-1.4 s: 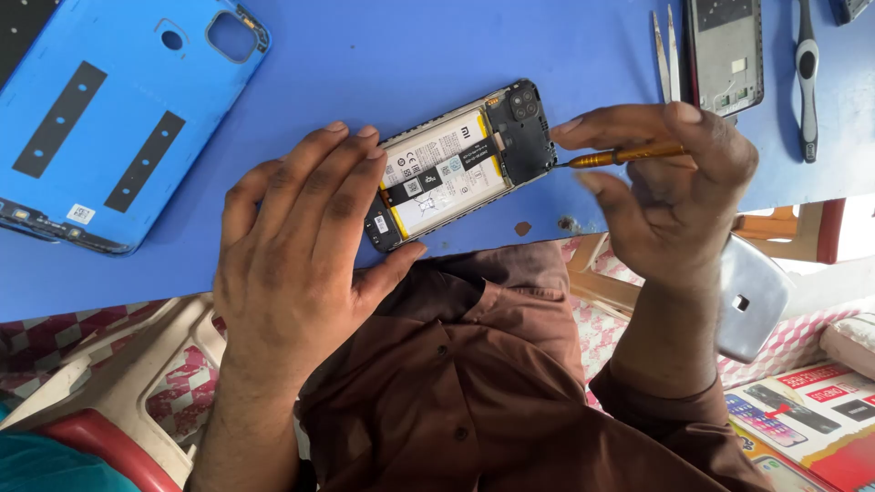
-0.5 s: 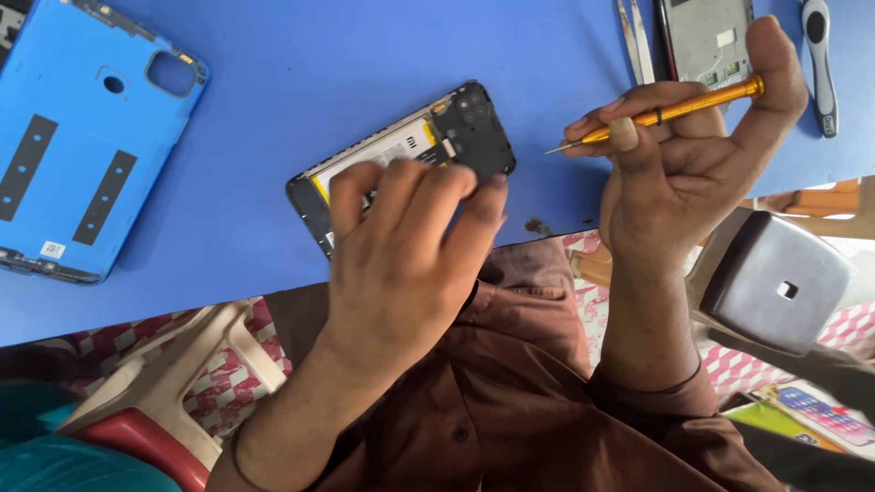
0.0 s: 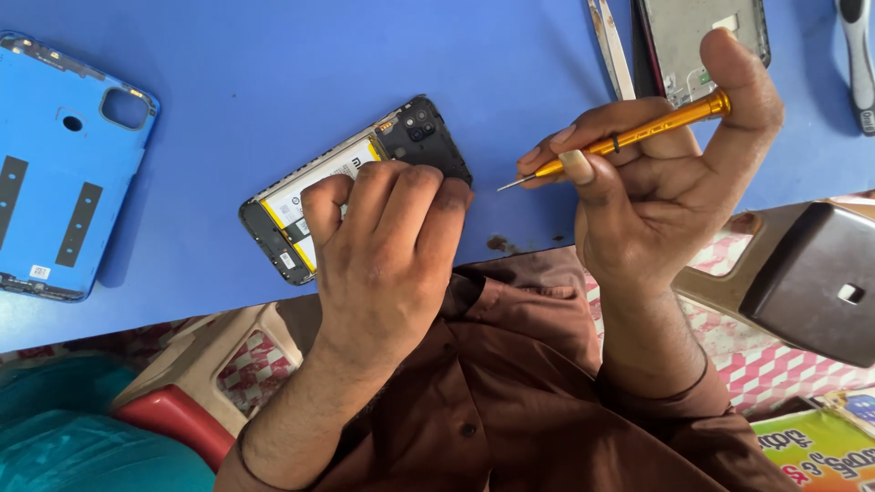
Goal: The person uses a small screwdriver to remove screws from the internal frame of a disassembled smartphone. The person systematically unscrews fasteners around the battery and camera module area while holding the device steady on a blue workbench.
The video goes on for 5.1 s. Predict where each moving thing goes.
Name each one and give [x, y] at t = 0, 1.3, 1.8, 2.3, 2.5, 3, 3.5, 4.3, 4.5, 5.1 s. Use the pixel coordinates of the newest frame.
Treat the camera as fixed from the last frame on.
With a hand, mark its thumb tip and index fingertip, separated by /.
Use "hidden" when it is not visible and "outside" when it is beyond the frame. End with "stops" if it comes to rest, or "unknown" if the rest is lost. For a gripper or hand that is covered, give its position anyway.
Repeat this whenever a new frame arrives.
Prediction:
orange precision screwdriver: [618, 141] [395, 229] [334, 195] [350, 218] [371, 226] [421, 224] [418, 221] [418, 230] [443, 247] [417, 218]
opened smartphone with exposed battery: [355, 189] [387, 132] stops
tiny screw: hidden hidden hidden hidden hidden [281, 261] [294, 251] [292, 246] [297, 245] [299, 254]
left hand: [449, 199]/[446, 199] [286, 299]/[267, 291] [169, 331]/[128, 335] [215, 309]/[172, 300] [240, 295]/[203, 286] [267, 270]/[224, 240] [278, 261]/[224, 235] [271, 254]/[208, 249] [272, 250]/[212, 252] [296, 270]/[215, 286]
right hand: [572, 137]/[726, 50] [372, 226]/[369, 178] [316, 215]/[349, 89] [327, 234]/[343, 216] [346, 232]/[368, 230] [384, 235]/[389, 216] [370, 245]/[382, 216] [386, 216]/[400, 229] [410, 231]/[406, 225] [402, 210]/[413, 204]

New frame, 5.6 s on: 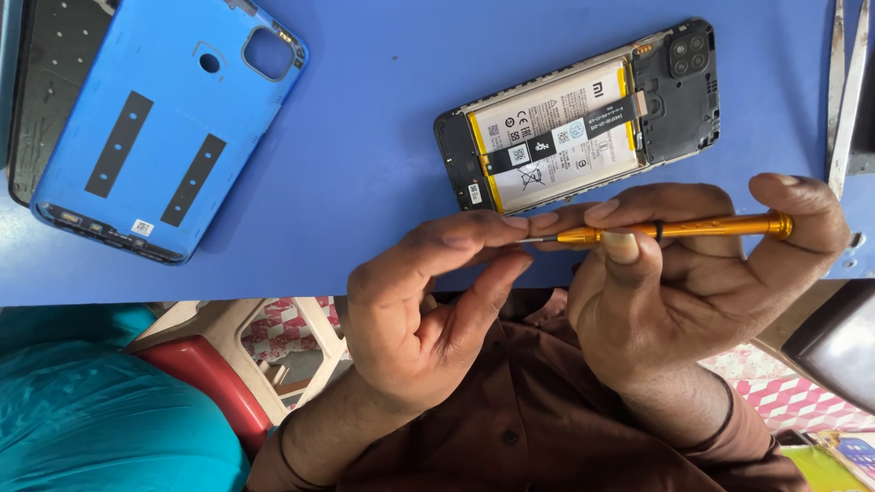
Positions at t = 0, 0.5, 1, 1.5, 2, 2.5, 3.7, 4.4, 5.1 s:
orange precision screwdriver: [659, 231] [661, 225] [676, 231] [691, 238] [593, 260] [564, 261] [548, 255] [499, 275] [548, 254]
tiny screw: [520, 241] [515, 232] [525, 236] [528, 231] [473, 243] [457, 243] hidden hidden hidden
left hand: [514, 269]/[472, 236] [520, 262]/[451, 192] [464, 255]/[397, 209] [364, 225]/[331, 227] [368, 241]/[332, 238] [362, 240]/[333, 233] [374, 239]/[346, 225] [397, 249]/[400, 217] [423, 261]/[427, 214]
right hand: [635, 211]/[750, 194] [646, 210]/[761, 197] [666, 228]/[793, 202] [672, 261]/[815, 217] [569, 279]/[640, 233] [526, 262]/[612, 231] [513, 253]/[571, 221] [479, 273]/[543, 294] [478, 260]/[510, 230]

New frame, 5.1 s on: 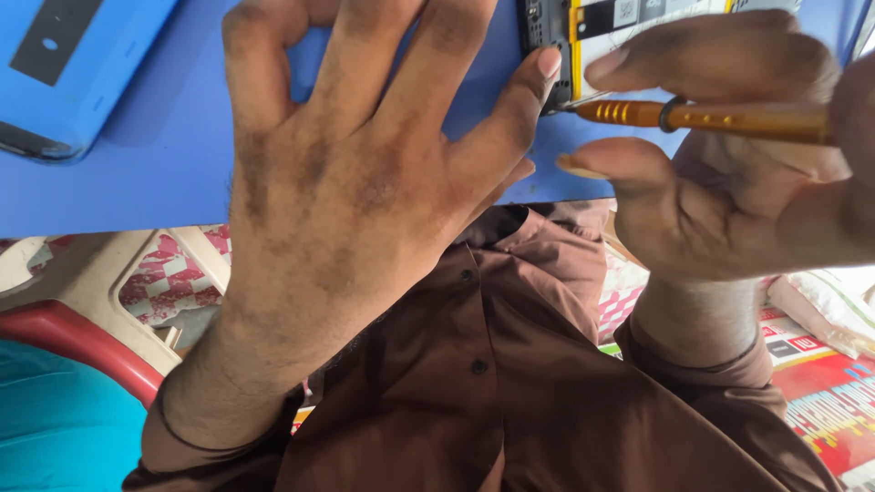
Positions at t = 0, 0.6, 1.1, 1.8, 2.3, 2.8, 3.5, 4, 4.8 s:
orange precision screwdriver: [697, 118] [711, 144] [728, 148] [704, 145] [688, 131] [706, 127] [684, 148] [680, 110] [705, 119]
left hand: [478, 157]/[504, 79] [479, 166]/[504, 87] [476, 166]/[505, 85] [474, 168]/[504, 88] [468, 166]/[495, 80] [468, 172]/[493, 82] [466, 164]/[489, 90] [461, 175]/[498, 77] [468, 168]/[493, 72]
right hand: [581, 141]/[623, 98] [606, 108]/[621, 112] [630, 94]/[654, 94] [600, 96]/[611, 102] [607, 95]/[643, 86] [622, 86]/[661, 87] [623, 113]/[614, 121] [653, 99]/[627, 103] [617, 135]/[710, 93]

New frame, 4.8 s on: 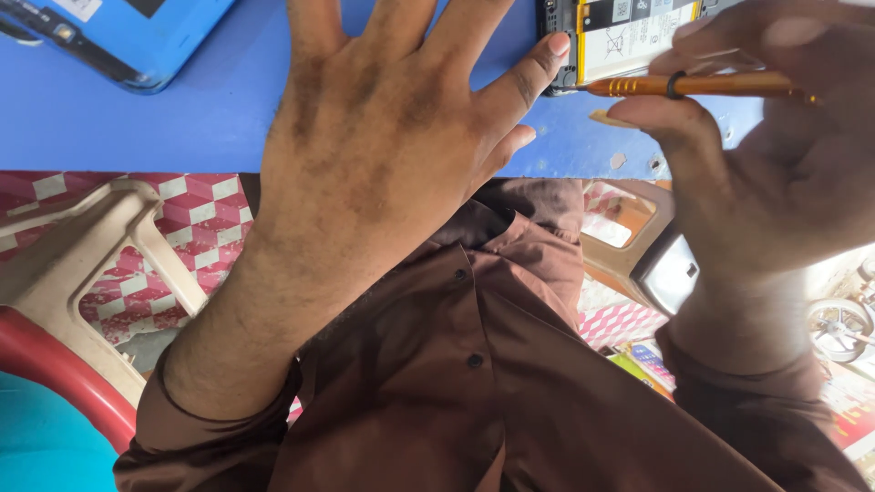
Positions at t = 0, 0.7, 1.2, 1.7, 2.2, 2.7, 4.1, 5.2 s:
orange precision screwdriver: [690, 86] [585, 99] [621, 90] [626, 93] [609, 92] [640, 94] [657, 92] [596, 94]
left hand: [491, 140]/[524, 51] [485, 132]/[501, 62] [474, 118]/[495, 54] [481, 119]/[498, 64] [484, 123]/[496, 68] [493, 126]/[509, 67] [489, 124]/[505, 71] [483, 108]/[478, 75]
right hand: [622, 104]/[695, 63] [670, 122]/[611, 95] [633, 127]/[630, 80] [636, 135]/[634, 79] [677, 131]/[630, 82] [649, 145]/[634, 76] [605, 125]/[610, 95] [660, 128]/[649, 122]

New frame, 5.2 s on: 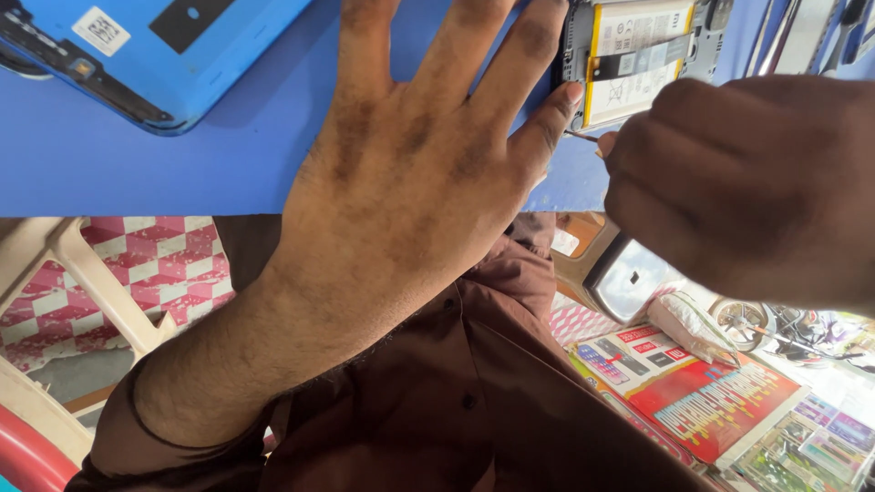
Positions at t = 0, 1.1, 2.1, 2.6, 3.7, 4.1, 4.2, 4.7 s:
orange precision screwdriver: [599, 141] [594, 146] [587, 147] [618, 137] [866, 163] [808, 27] outside hidden
opened smartphone with exposed battery: [647, 57] [647, 57] [647, 57] [647, 57] [631, 85] [619, 90] stops
left hand: [498, 147]/[492, 115] [513, 143]/[505, 109] [521, 133]/[513, 108] [500, 140]/[477, 101] [526, 201]/[554, 125] [526, 187]/[565, 92] [529, 180]/[554, 91] [542, 163]/[526, 72]
right hand: [654, 174]/[648, 170] [640, 145]/[650, 128] [654, 177]/[644, 173] [624, 161]/[645, 141] outside outside/[850, 8] outside outside

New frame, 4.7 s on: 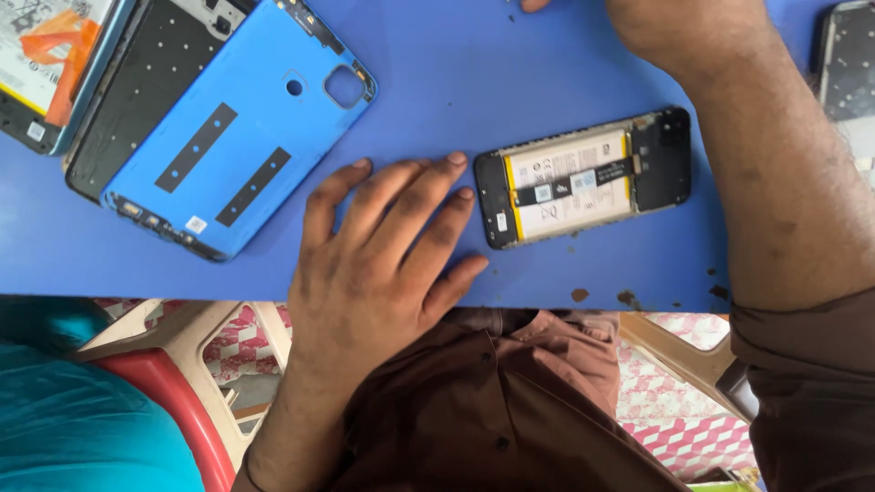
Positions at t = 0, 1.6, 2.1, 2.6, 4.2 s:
orange precision screwdriver: hidden [573, 26] [658, 79] [751, 138] hidden
left hand: [483, 261]/[456, 197] [498, 257]/[470, 195] [536, 235]/[515, 208] [557, 249]/[541, 230] [492, 229]/[488, 212]
right hand: outside outside/[619, 22] unknown

